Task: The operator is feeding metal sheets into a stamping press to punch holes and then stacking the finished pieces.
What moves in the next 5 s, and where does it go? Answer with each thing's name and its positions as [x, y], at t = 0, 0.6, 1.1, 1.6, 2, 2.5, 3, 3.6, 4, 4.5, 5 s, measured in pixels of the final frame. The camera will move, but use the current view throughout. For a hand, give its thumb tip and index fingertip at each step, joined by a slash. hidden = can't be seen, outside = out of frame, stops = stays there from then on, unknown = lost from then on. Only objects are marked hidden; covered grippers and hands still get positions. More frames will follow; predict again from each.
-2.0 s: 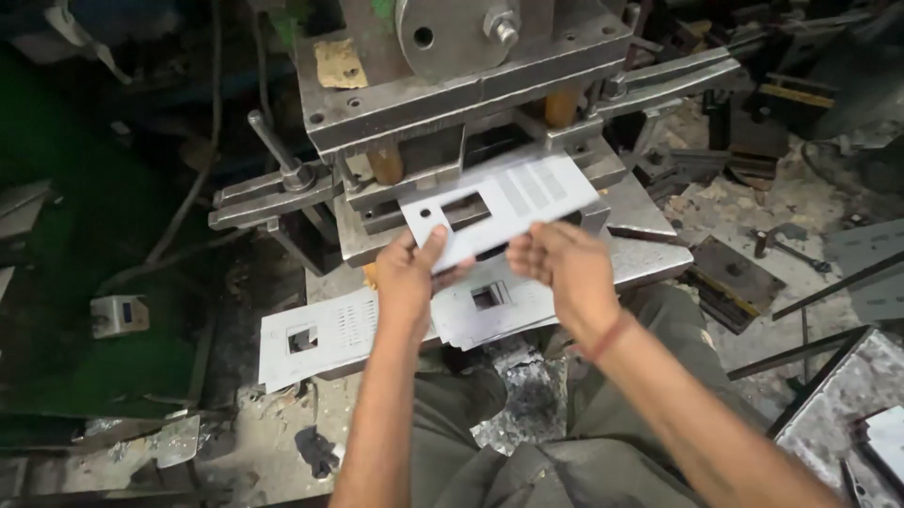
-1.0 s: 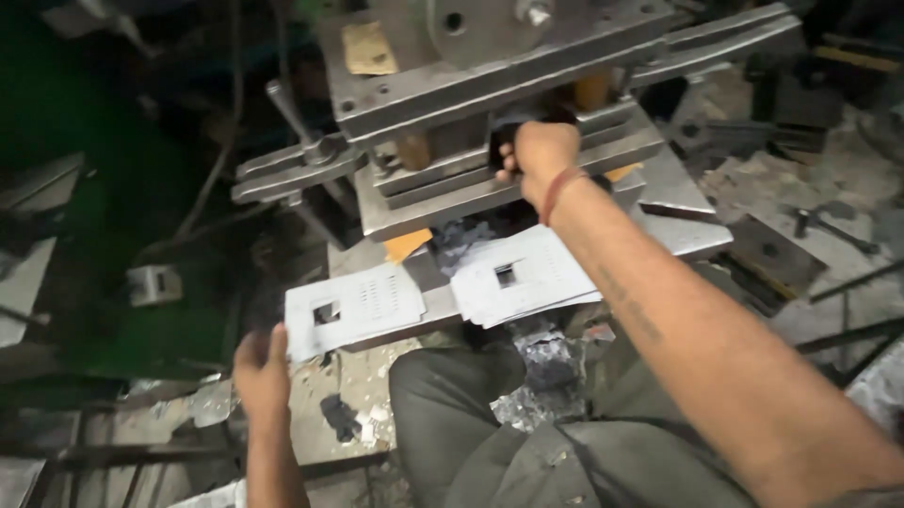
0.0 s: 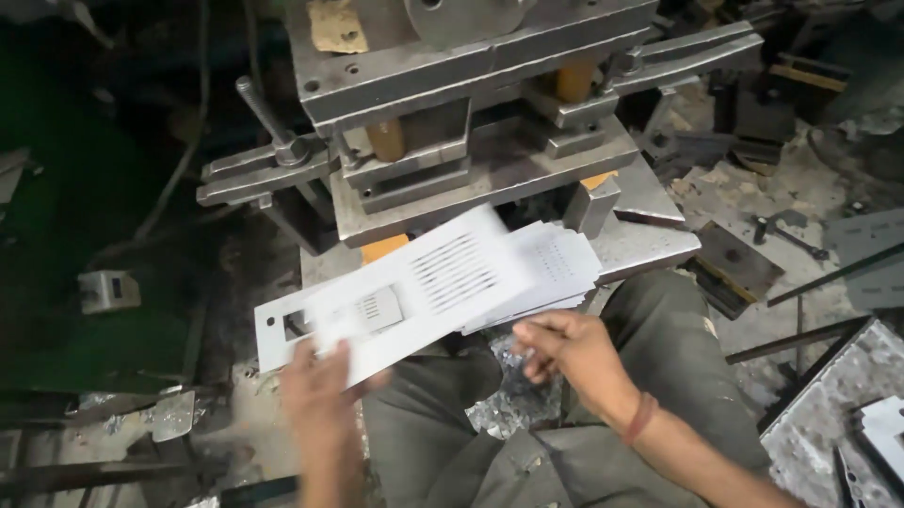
punched metal sheet: [417, 294] [501, 135] [496, 126] [483, 120] [489, 128] [498, 205] [504, 290] [504, 290] [504, 290] [504, 290] hidden
punched metal sheet: [285, 325] [285, 325] [285, 325] [313, 321] [241, 342] [273, 370] [497, 232] [496, 122] [493, 121] [485, 131] [524, 280]
left hand: [339, 348]/[328, 337] [417, 261]/[423, 250] [381, 378]/[387, 361] [273, 349]/[269, 348] [183, 385]/[183, 377] [206, 445]/[207, 428] [427, 259]/[421, 253] [437, 324]/[446, 306] [425, 371]/[430, 350] [443, 326]/[460, 322] [438, 336]/[469, 317]
right hand: [523, 332]/[516, 336] [513, 147]/[497, 152] [519, 137]/[502, 135] [498, 141]/[478, 137] [506, 139]/[488, 133] [552, 233]/[544, 238] [539, 248]/[533, 268] [512, 141]/[494, 140] [504, 147]/[485, 144] [510, 141]/[491, 134] [563, 310]/[555, 335]

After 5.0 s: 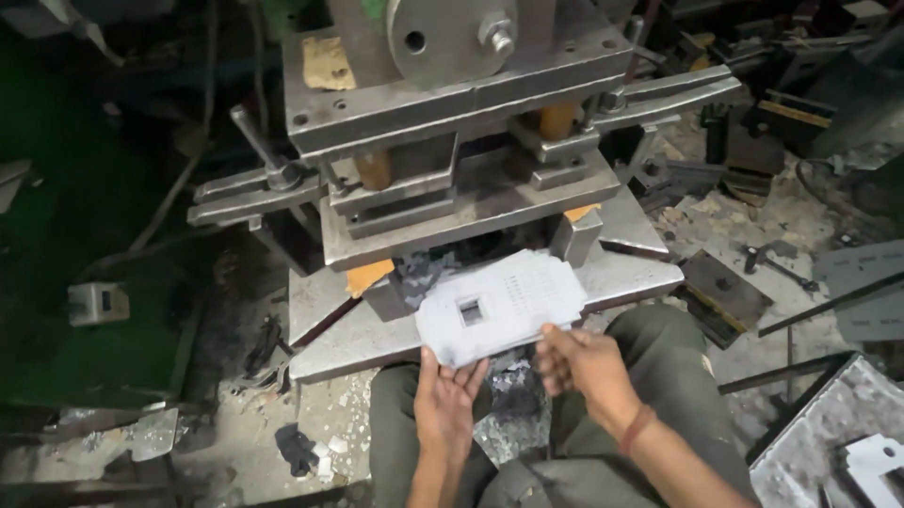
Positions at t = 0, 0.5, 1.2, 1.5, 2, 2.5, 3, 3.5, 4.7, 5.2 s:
stack of notched metal sheets: [500, 310] [509, 298] [533, 315] [561, 239] [565, 230] [574, 234] [618, 246] outside hidden hidden
stack of rectangular metal sheets: hidden hidden hidden hidden hidden hidden hidden hidden [382, 367] [223, 477]
left hand: [424, 355]/[456, 335] [454, 339]/[454, 338] [476, 384]/[458, 350] [507, 295]/[475, 263] [507, 288]/[463, 242] [498, 293]/[462, 252] [464, 299]/[446, 274] [755, 395]/[734, 369] [620, 417]/[631, 384] [207, 460]/[156, 462]
right hand: [548, 329]/[541, 354] [593, 281]/[574, 294] [585, 345]/[583, 309] [587, 279]/[604, 240] [590, 288]/[617, 226] [586, 282]/[619, 226] [596, 271]/[619, 247] [881, 482]/[843, 498] unknown

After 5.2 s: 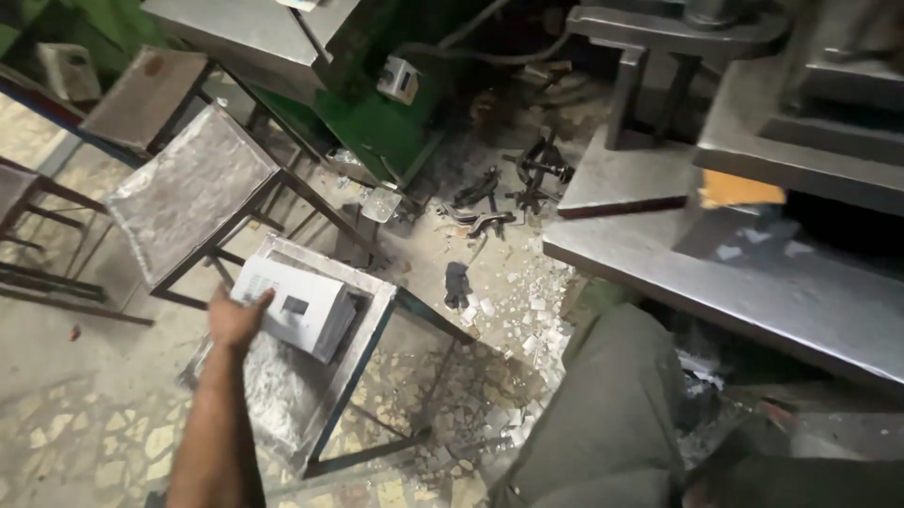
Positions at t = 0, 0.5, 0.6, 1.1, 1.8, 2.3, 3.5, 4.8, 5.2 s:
stack of rectangular metal sheets: [294, 306] [270, 343] [263, 340] [259, 352] [315, 355] [339, 360] [418, 261] [448, 161] [454, 140]
left hand: [281, 289]/[236, 278] [245, 335]/[217, 336] [245, 336]/[216, 344] [251, 349]/[220, 364] [308, 359]/[263, 376] [317, 430]/[312, 435] [406, 278]/[410, 279] [391, 172]/[362, 177] [393, 153]/[378, 165]

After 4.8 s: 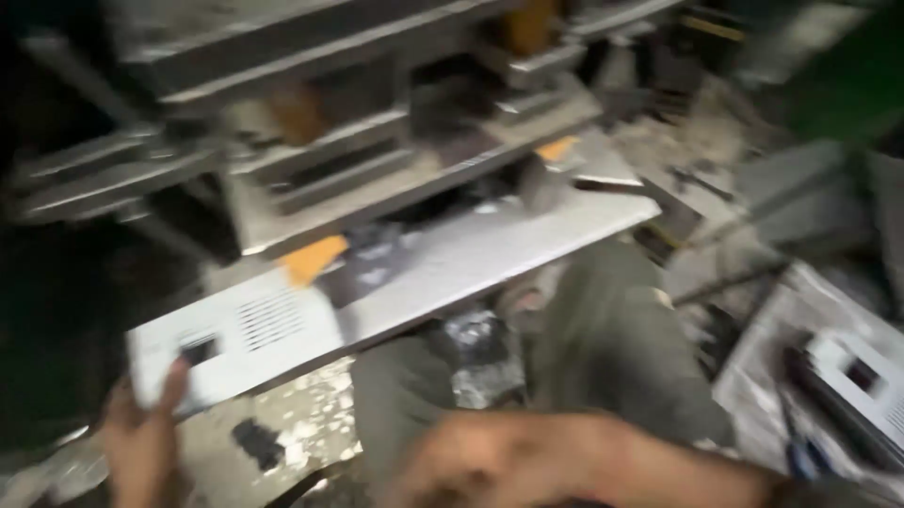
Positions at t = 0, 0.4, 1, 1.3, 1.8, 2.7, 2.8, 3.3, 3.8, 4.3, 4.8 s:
stack of rectangular metal sheets: [233, 339] [201, 358] [172, 416] stops
punched metal sheet: hidden [221, 327] [125, 341] [280, 376] [424, 162] [424, 101] [416, 99] [417, 100] [410, 105] [404, 120] [441, 251]
punched metal sheet: hidden hidden hidden [199, 368] [199, 368] [199, 368] [199, 368] [199, 368] [199, 368] [209, 353] [50, 466]
left hand: [170, 364]/[135, 379] [150, 363]/[139, 378] [33, 400]/[23, 389] [197, 476]/[199, 447] [346, 199]/[357, 204] [371, 350]/[382, 328] [367, 388]/[373, 365] [387, 424]/[393, 397] [357, 430]/[360, 405] [158, 368]/[116, 392] outside

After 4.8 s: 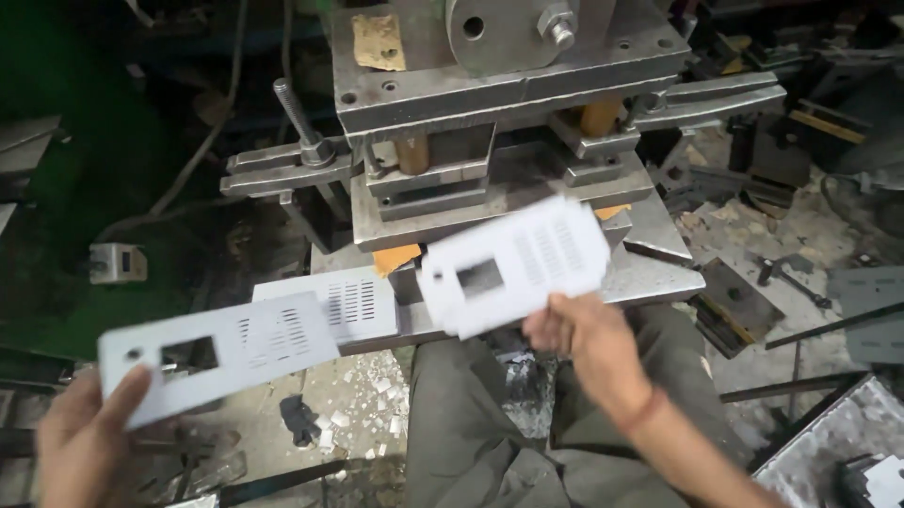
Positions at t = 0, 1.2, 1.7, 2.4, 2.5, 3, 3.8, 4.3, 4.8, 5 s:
punched metal sheet: [514, 265] [505, 291] [505, 291] [505, 291] [505, 291] hidden hidden hidden hidden hidden
punched metal sheet: [219, 353] [510, 143] [511, 147] [506, 158] [510, 156] [517, 292] [506, 291] stops
punched metal sheet: [336, 302] [336, 302] [336, 302] [313, 306] [297, 305] [299, 358] [536, 152] [514, 145] stops
left hand: [140, 379]/[143, 367] [433, 313]/[440, 291] [445, 388]/[450, 370] [259, 307]/[231, 321] [235, 308]/[208, 313] [221, 410]/[220, 392] [442, 229]/[457, 229] [406, 370]/[418, 354] [409, 395]/[419, 377] [404, 391]/[412, 374]
right hand: [557, 291]/[537, 285] [528, 167]/[513, 153] [522, 168]/[505, 166] [529, 156]/[506, 158] [534, 158]/[513, 157] [550, 323]/[539, 327] [562, 173]/[536, 176] [532, 166]/[520, 156] [526, 164]/[508, 157] [526, 165]/[509, 158]

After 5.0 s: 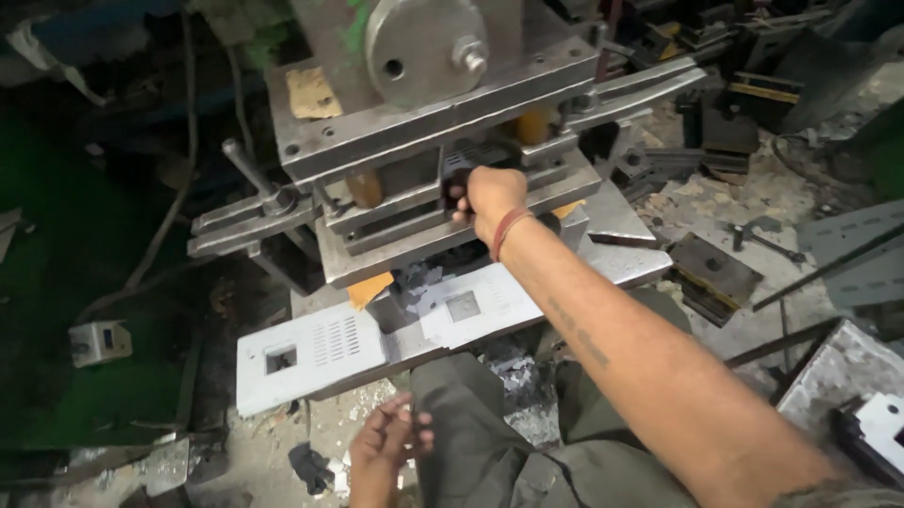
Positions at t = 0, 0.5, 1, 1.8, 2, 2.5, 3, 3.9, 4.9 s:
punched metal sheet: [463, 158] [462, 175] [458, 227] [483, 307] [483, 307] [483, 307] [483, 307] hidden hidden
punched metal sheet: [309, 353] [314, 350] [206, 417] [473, 243] [473, 197] [461, 163] [462, 172] [489, 300] [489, 300]
punched metal sheet: hidden hidden [306, 358] [306, 358] [306, 358] [306, 358] [313, 348] [396, 344] [463, 159]
left hand: [401, 419]/[407, 400] [270, 365]/[248, 384] [128, 461]/[132, 450] [409, 277]/[412, 266] [405, 239]/[417, 243] [401, 369]/[406, 351] [262, 358]/[254, 370] [323, 423]/[312, 380] [370, 367]/[375, 353]
right hand: [479, 181]/[462, 177] [486, 174]/[472, 182] [505, 240]/[492, 240] [517, 269]/[502, 273] [497, 200]/[489, 205] [477, 183]/[458, 180] [493, 167]/[474, 174] [516, 339]/[511, 349] [476, 181]/[461, 179]

